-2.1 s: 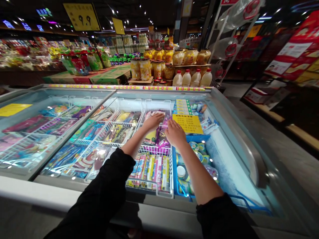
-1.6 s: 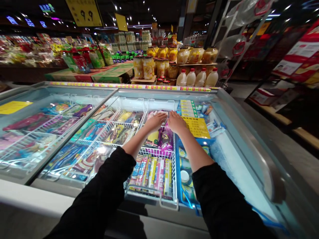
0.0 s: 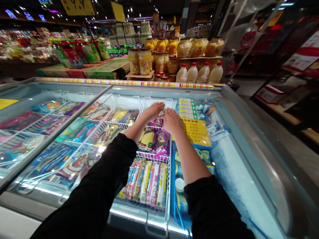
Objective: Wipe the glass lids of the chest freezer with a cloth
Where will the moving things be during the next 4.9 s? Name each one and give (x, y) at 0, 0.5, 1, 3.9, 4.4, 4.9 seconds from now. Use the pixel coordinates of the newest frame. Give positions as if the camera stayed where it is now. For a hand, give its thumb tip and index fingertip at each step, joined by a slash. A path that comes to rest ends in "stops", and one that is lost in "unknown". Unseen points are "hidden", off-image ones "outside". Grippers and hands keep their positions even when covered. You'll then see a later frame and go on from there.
white wiping cloth: (159, 104) (160, 103) (157, 101) (166, 95) (160, 93) (163, 90)
left hand: (160, 109)/(165, 106) (161, 107)/(165, 105) (160, 106)/(164, 105) (166, 98)/(169, 99) (161, 96)/(164, 95) (165, 92)/(167, 93)
right hand: (165, 116)/(165, 109) (166, 116)/(165, 109) (166, 116)/(167, 109) (167, 104)/(169, 100) stops

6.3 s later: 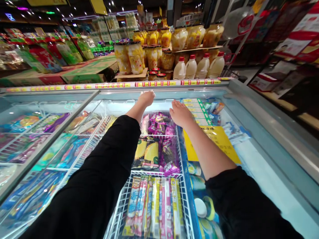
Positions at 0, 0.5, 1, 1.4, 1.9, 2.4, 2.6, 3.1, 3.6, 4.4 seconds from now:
white wiping cloth: (150, 94) (153, 104) (155, 108) (153, 114) (153, 124) (150, 133) (154, 144) (145, 149) (146, 164) (138, 224)
left hand: (153, 97)/(155, 97) (155, 107)/(159, 107) (160, 113)/(164, 109) (155, 119)/(159, 113) (156, 128)/(159, 119) (153, 143)/(159, 133) (158, 156)/(164, 143) (150, 164)/(157, 148) (153, 181)/(162, 161) outside/(154, 230)
right hand: (170, 109)/(172, 102) (172, 115)/(173, 108) (171, 136)/(170, 125) (170, 139)/(170, 127) (171, 139)/(170, 128) (171, 139)/(169, 128) (172, 138)/(169, 127) (167, 145)/(170, 131) (169, 166)/(168, 146) (165, 181)/(159, 158)

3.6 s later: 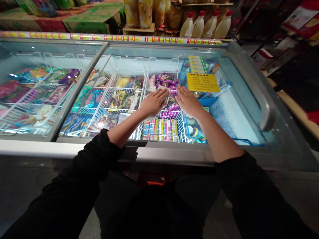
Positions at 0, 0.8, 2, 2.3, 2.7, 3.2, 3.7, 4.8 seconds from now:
white wiping cloth: (161, 93) (160, 114) (165, 128) (161, 143) (172, 157) (172, 148) (155, 149) (146, 124)
left hand: (166, 101)/(172, 92) (158, 124)/(169, 116) (163, 134)/(175, 134) (161, 149)/(174, 152) (168, 156)/(183, 153) (166, 153)/(174, 142) (143, 147)/(146, 126) (132, 131)/(142, 121)
right hand: (176, 96)/(175, 86) (174, 101)/(169, 90) (170, 103)/(166, 92) (177, 120)/(171, 106) (180, 135)/(170, 122) (174, 142)/(169, 123) (162, 152)/(149, 140) (154, 132)/(143, 121)

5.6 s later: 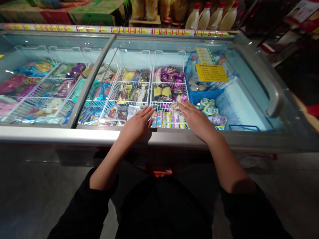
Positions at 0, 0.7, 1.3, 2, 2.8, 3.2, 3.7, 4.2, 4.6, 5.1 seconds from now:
white wiping cloth: (177, 106) (165, 97) (167, 94) (172, 91) (166, 76) (177, 79) (176, 78) (174, 75) (162, 74) (165, 68)
left hand: (152, 120)/(156, 110) (151, 119)/(155, 109) (155, 102)/(160, 91) (158, 84)/(160, 75) (153, 82)/(153, 74) (154, 78)/(155, 71) (155, 79)/(156, 73) stops
right hand: (181, 113)/(173, 102) (172, 105)/(162, 96) (171, 101)/(161, 93) (177, 95)/(169, 88) (170, 81)/(163, 76) (177, 83)/(173, 81) (177, 82)/(170, 77) (175, 80)/(167, 76) (164, 77)/(157, 74) (166, 72)/(160, 69)

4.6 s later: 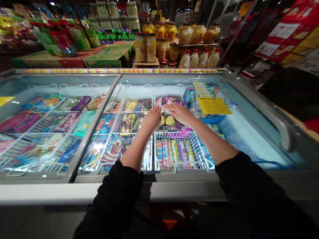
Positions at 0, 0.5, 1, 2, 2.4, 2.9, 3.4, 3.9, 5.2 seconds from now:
white wiping cloth: (166, 108) (169, 102) (169, 100) (174, 94) (172, 97) (166, 95) (166, 93) (161, 90) (167, 86)
left hand: (160, 114)/(161, 107) (160, 114)/(162, 107) (159, 105)/(161, 100) (160, 101)/(160, 96) (160, 102)/(160, 96) (160, 102)/(161, 96) (159, 102)/(161, 96) (159, 102)/(161, 96) (157, 93)/(157, 88)
right hand: (169, 111)/(161, 108) (170, 105)/(163, 102) (172, 103)/(166, 99) (174, 96)/(169, 93) (172, 99)/(166, 96) (168, 97)/(163, 95) (167, 96)/(161, 93) (162, 91)/(156, 90) (168, 89)/(163, 88)

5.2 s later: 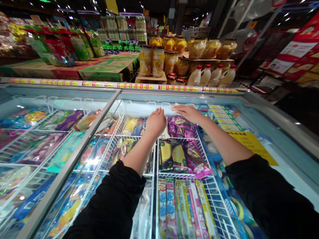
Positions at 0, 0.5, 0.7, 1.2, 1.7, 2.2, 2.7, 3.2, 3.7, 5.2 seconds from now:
white wiping cloth: (175, 108) (172, 106) (175, 102) (176, 102) (170, 100) (166, 96) (163, 94) (166, 94) (168, 97) (164, 115)
left hand: (163, 117)/(163, 110) (163, 117)/(164, 110) (164, 117)/(164, 109) (163, 117)/(163, 109) (163, 117)/(163, 109) (164, 116)/(163, 110) (164, 117)/(164, 110) (164, 117)/(164, 109) (164, 117)/(163, 110) (157, 140)/(159, 128)
right hand: (177, 111)/(170, 109) (172, 110)/(166, 106) (176, 105)/(172, 102) (177, 105)/(172, 102) (171, 104)/(166, 101) (167, 99)/(163, 97) (163, 97)/(159, 94) (166, 96)/(163, 94) (168, 99)/(164, 97) (165, 117)/(158, 112)

